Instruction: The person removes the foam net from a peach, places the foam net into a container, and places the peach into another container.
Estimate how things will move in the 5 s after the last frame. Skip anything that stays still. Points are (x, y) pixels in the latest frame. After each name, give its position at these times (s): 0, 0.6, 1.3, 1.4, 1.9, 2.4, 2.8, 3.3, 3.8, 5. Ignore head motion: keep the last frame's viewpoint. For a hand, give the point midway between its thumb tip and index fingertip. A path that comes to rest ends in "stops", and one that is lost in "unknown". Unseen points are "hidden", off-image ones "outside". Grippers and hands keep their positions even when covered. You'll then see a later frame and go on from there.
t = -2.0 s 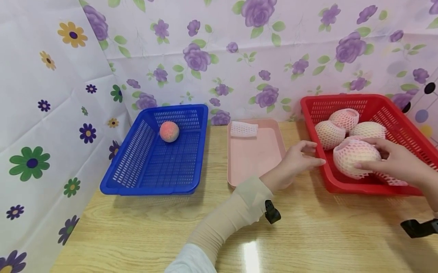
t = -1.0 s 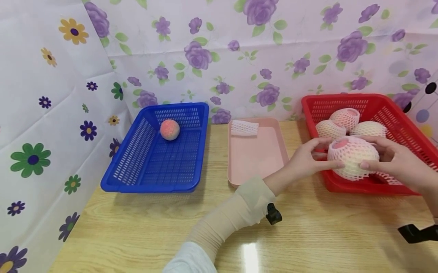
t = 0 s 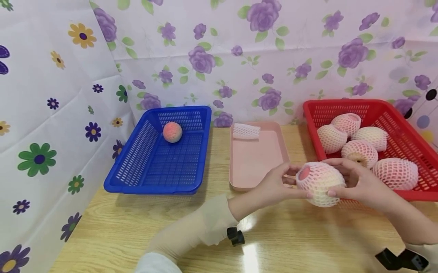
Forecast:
yellow-pink peach: (320, 184) (294, 200) (271, 205) (270, 205) (268, 208) (268, 211) (268, 207) (269, 205) stops
white foam net: (322, 185) (296, 201) (272, 206) (271, 206) (269, 209) (269, 211) (270, 207) (270, 205) stops
left hand: (304, 181) (282, 195) (260, 200) (259, 201) (258, 202) (258, 203) (255, 200) (250, 193) (253, 195) (259, 199)
right hand: (319, 176) (292, 192) (267, 197) (265, 198) (262, 201) (261, 203) (266, 199) (273, 196) stops

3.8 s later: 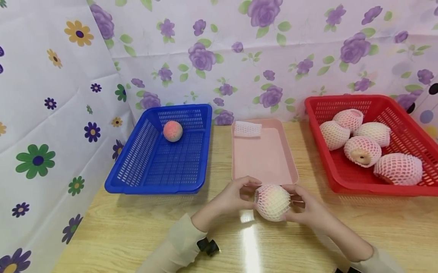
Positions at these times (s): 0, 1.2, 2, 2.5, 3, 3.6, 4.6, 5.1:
white foam net: (274, 202) (277, 202) (277, 197) (275, 199) (273, 199) (275, 200) (283, 201) (282, 204)

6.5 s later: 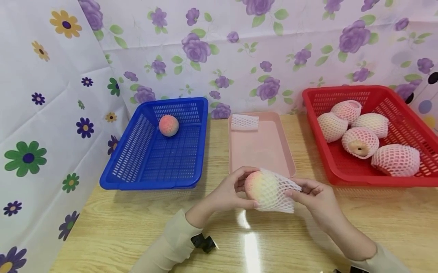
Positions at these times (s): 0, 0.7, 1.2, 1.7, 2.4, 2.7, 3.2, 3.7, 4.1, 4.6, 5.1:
yellow-pink peach: (261, 188) (252, 192) (245, 200) (229, 191) (187, 127) (178, 102) (172, 88) (181, 99) (188, 109) (192, 118) (192, 123)
white foam net: (276, 192) (273, 197) (275, 206) (274, 196) (261, 147) (253, 126) (250, 114) (247, 119) (246, 126) (244, 131) (246, 137)
left hand: (255, 186) (247, 189) (241, 195) (224, 185) (186, 124) (179, 101) (173, 89) (180, 100) (187, 110) (191, 119) (190, 123)
right hand: (282, 185) (282, 187) (285, 189) (281, 176) (268, 130) (263, 114) (258, 106) (254, 114) (252, 121) (250, 130) (254, 133)

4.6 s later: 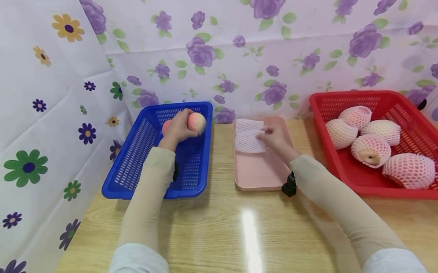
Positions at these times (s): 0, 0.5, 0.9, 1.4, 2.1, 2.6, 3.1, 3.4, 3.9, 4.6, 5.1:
yellow-pink peach: (196, 124) (196, 129) (196, 130) (195, 132) (189, 135) stops
left hand: (194, 124) (194, 128) (194, 130) (192, 129) (187, 120) (195, 109) (221, 109) (244, 117) (279, 134) (319, 163) (333, 171)
right hand: (255, 135) (259, 138) (260, 135) (260, 133) (265, 119) (276, 108) (306, 87) (324, 83) (340, 93) (338, 115) (335, 125)

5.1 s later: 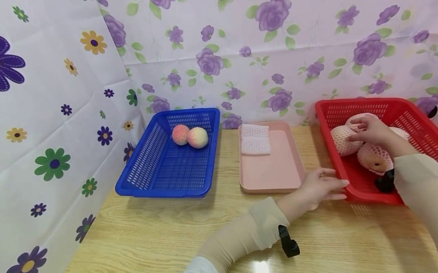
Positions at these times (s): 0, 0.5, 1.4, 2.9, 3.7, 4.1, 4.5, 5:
pale peach wrapped in foam net: (346, 140) (345, 141) (343, 144) (343, 146) (343, 140) (345, 135) (348, 132) (352, 128)
right hand: (341, 130) (339, 132) (338, 139) (332, 142) (336, 137) (341, 132) (346, 129) (353, 123)

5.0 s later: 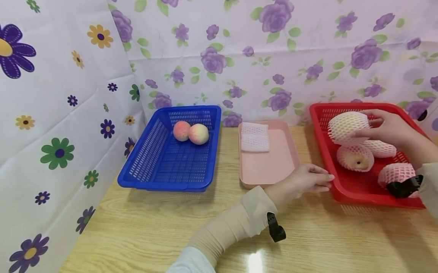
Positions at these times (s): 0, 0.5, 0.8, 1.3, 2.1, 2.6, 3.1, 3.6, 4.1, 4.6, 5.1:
pale peach wrapped in foam net: (348, 128) (347, 133) (346, 136) (337, 140) (310, 154) (292, 173) (274, 193) (272, 207) (270, 211) stops
left hand: (327, 175) (316, 156) (318, 144) (320, 140) (295, 153) (279, 171) (263, 191) (263, 203) (261, 206) stops

